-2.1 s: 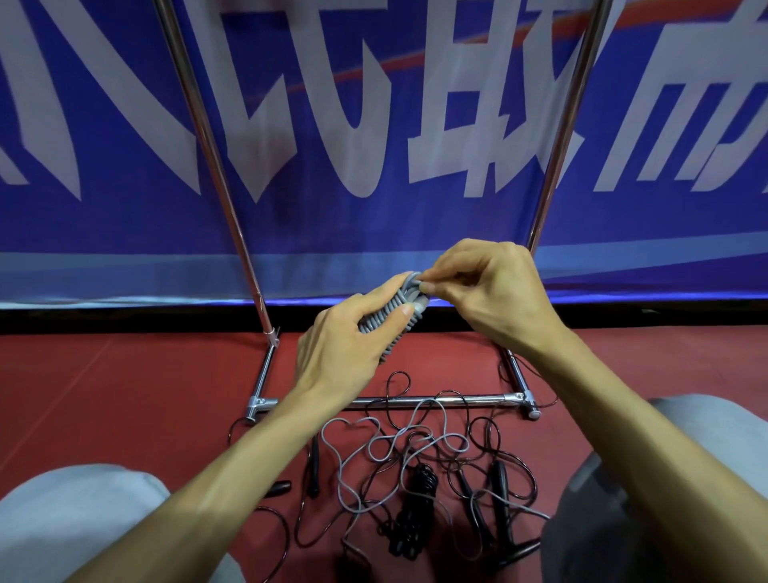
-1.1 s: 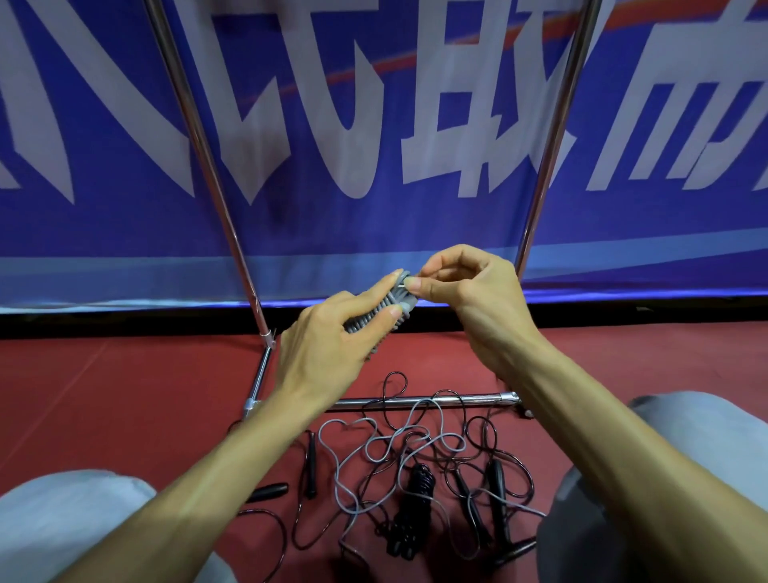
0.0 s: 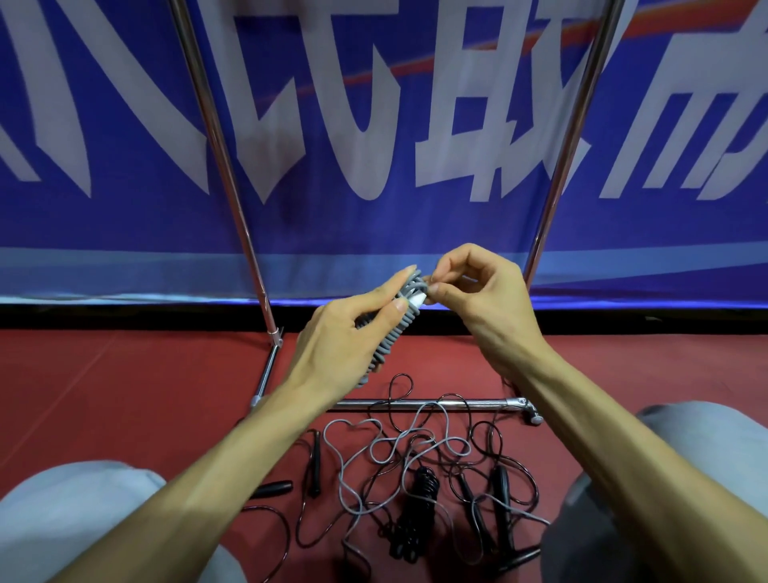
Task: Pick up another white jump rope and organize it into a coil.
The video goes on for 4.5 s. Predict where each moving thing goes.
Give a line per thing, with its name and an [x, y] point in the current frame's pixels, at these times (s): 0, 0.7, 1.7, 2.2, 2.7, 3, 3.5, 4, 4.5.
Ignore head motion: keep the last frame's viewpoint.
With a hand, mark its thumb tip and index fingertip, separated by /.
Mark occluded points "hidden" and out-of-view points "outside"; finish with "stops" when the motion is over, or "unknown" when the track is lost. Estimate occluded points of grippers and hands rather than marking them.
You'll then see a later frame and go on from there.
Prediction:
coiled white-gray jump rope: [392, 327] [383, 349] [382, 327] [388, 358] [385, 350] [390, 343] [389, 329] [399, 137] outside
left hand: [411, 300]/[419, 264] [404, 304]/[411, 275] [406, 324]/[403, 275] [408, 362]/[417, 338] [404, 360]/[412, 332] [403, 350]/[412, 319] [421, 314]/[424, 286] [413, 27]/outside outside
right hand: [431, 289]/[437, 281] [417, 289]/[423, 277] [413, 304]/[411, 305] [432, 331]/[433, 349] [412, 350]/[421, 353] [431, 326]/[432, 342] [444, 240]/[440, 269] outside outside

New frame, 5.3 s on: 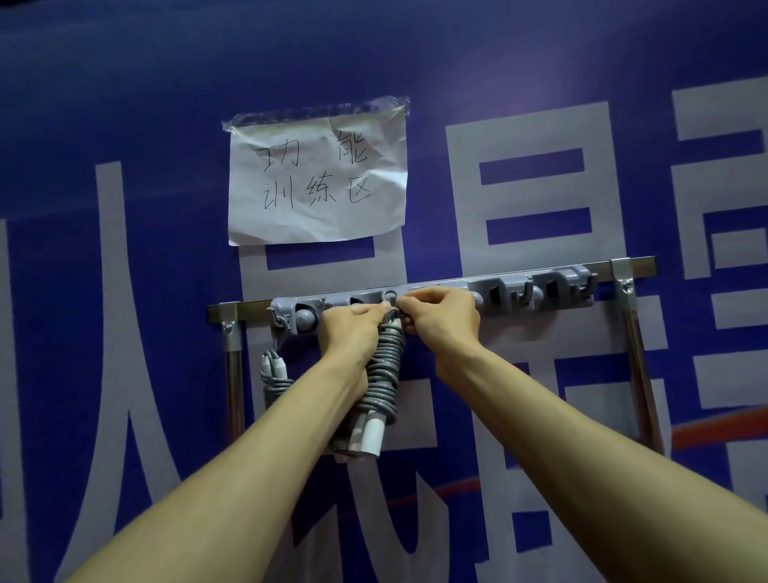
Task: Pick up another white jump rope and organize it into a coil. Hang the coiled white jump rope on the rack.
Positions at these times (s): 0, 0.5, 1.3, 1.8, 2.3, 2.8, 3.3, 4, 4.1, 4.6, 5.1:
coiled white-gray jump rope: [380, 377] [405, 394] hidden hidden hidden hidden hidden hidden hidden hidden hidden
left hand: [390, 303]/[395, 311] [390, 350]/[385, 338] outside outside outside outside outside outside outside outside outside
right hand: [401, 300]/[399, 299] [417, 340]/[421, 322] outside outside outside outside outside outside outside outside outside

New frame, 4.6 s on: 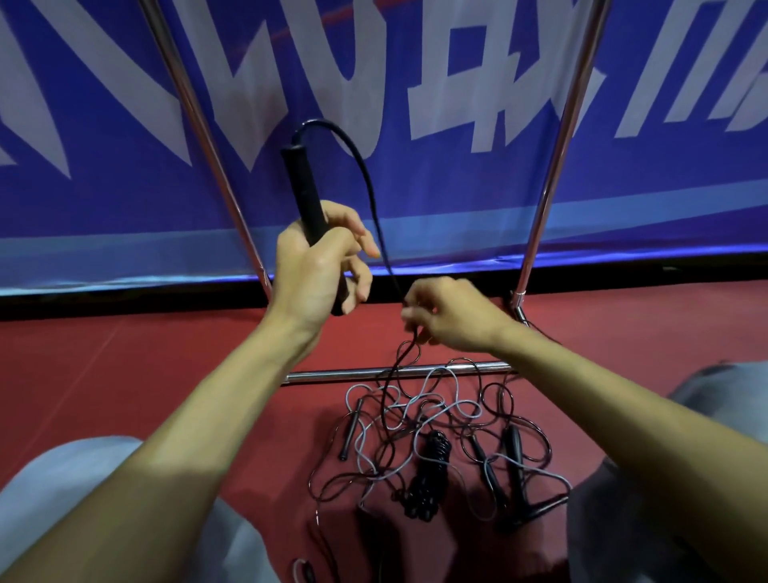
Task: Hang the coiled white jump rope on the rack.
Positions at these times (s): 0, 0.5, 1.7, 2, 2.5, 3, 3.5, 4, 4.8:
black jump rope with thick handles: [314, 222] [411, 285] [304, 263] [330, 274] [409, 304] [316, 260] [286, 258] [402, 320] [307, 261]
left hand: [348, 252]/[356, 239] [421, 314]/[435, 313] [337, 223]/[349, 226] [353, 236]/[376, 249] [430, 322]/[445, 322] [359, 242]/[364, 243] [318, 223]/[327, 218] [416, 345]/[430, 337] [341, 220]/[353, 222]
right hand: [403, 310]/[409, 318] [478, 200]/[477, 200] [369, 335]/[384, 308] [424, 256]/[423, 295] [480, 204]/[474, 218] [428, 296]/[409, 284] [403, 297]/[402, 306] [472, 216]/[470, 215] [392, 345]/[379, 345]

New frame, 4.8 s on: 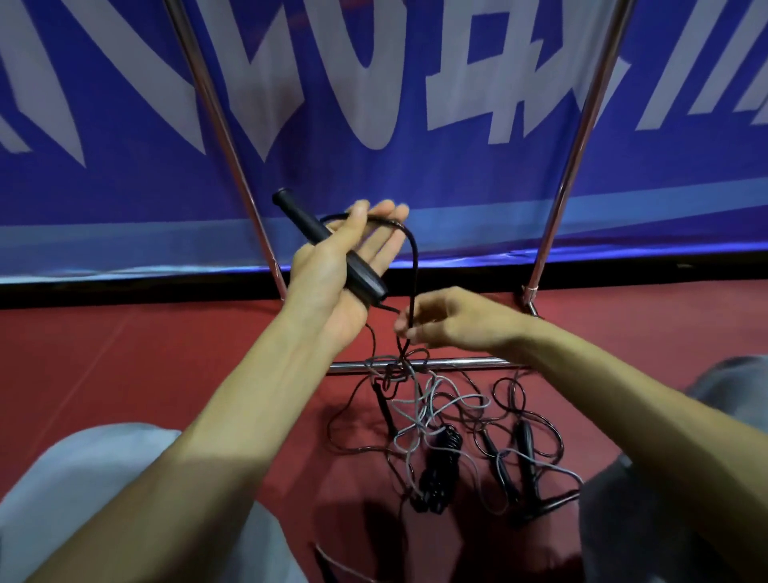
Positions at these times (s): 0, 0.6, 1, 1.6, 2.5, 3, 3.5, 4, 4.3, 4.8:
black jump rope with thick handles: [334, 248] [340, 261] [430, 293] [345, 257] [407, 287] [427, 298] [347, 256] [300, 248] [351, 263] [454, 326]
left hand: [367, 207]/[380, 208] [378, 237]/[385, 233] [460, 316]/[474, 312] [378, 223]/[388, 219] [446, 289]/[454, 281] [469, 303]/[480, 296] [384, 221]/[389, 216] [317, 197]/[323, 194] [359, 210]/[388, 230] [487, 348]/[502, 345]
right hand: [412, 336]/[399, 336] [453, 247]/[439, 252] [500, 213]/[486, 200] [415, 339]/[396, 318] [496, 209]/[485, 217] [521, 196]/[509, 194] [460, 301]/[426, 287] [460, 304]/[457, 322] [459, 231]/[449, 250] [519, 195]/[501, 196]

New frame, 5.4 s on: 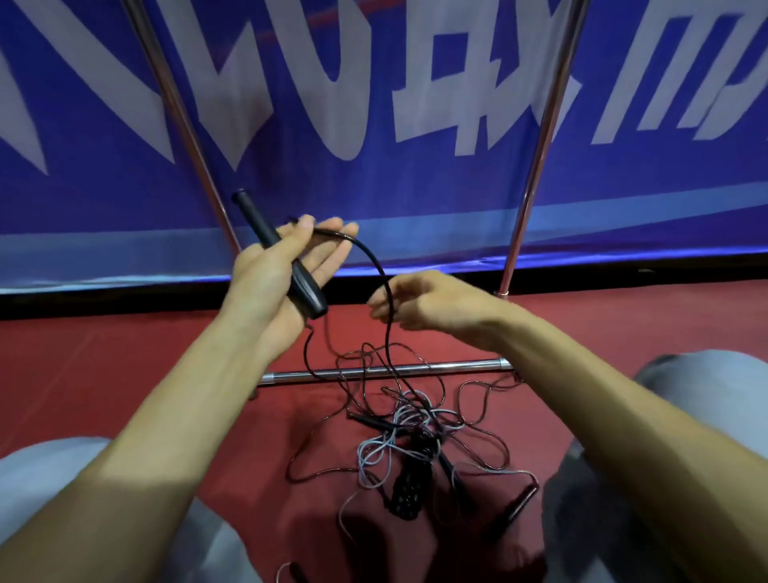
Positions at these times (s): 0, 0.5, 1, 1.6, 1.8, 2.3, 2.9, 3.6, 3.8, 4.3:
black jump rope with thick handles: [283, 256] [280, 262] [372, 301] [308, 284] [309, 284] [377, 306] [379, 291] [388, 280] [386, 275] [341, 235]
left hand: [313, 218]/[319, 223] [300, 224]/[319, 230] [405, 310]/[414, 301] [304, 238]/[305, 234] [307, 245]/[312, 242] [403, 303]/[408, 314] [392, 296]/[360, 311] [394, 318]/[390, 305] [389, 298]/[370, 309] [359, 262]/[347, 276]
right hand: [396, 315]/[371, 309] [413, 254]/[406, 255] [448, 209]/[441, 214] [360, 287]/[358, 300] [380, 281]/[376, 291] [412, 237]/[423, 247] [398, 218]/[405, 285] [417, 224]/[438, 246] [416, 217]/[432, 249] [402, 214]/[408, 283]

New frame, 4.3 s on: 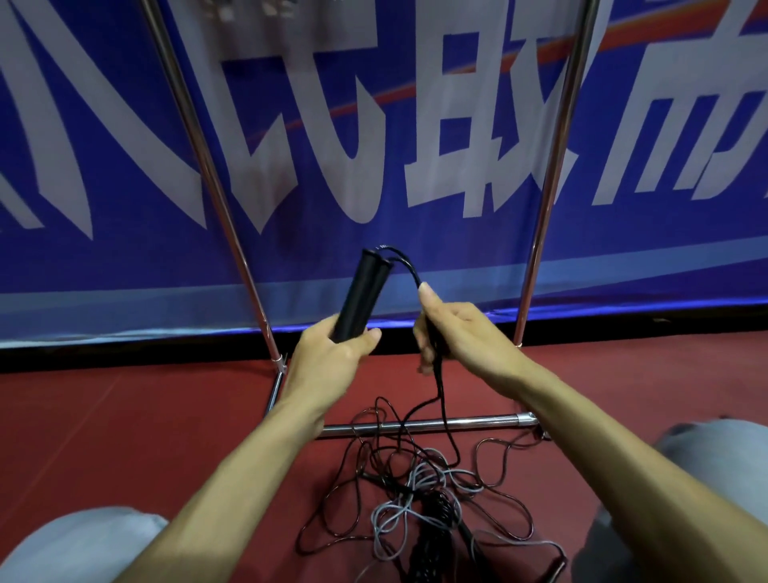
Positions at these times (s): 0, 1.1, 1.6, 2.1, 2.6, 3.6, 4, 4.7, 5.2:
black jump rope with thick handles: [360, 305] [370, 337] [437, 390] [410, 329] [364, 337] [413, 370] [409, 336] [373, 343] [419, 397]
left hand: [376, 329]/[365, 343] [398, 366]/[356, 352] [453, 417]/[426, 396] [379, 325]/[396, 320] [355, 318]/[340, 355] [411, 379]/[401, 364] [370, 334]/[399, 328] [353, 317]/[336, 358] [408, 344]/[381, 386]
right hand: [416, 287]/[423, 350] [424, 397]/[452, 402] [416, 357]/[427, 337] [432, 329]/[424, 334] [402, 378]/[402, 384] [415, 337]/[437, 356] [435, 287]/[418, 326] [400, 366]/[401, 362] [400, 361]/[425, 364]

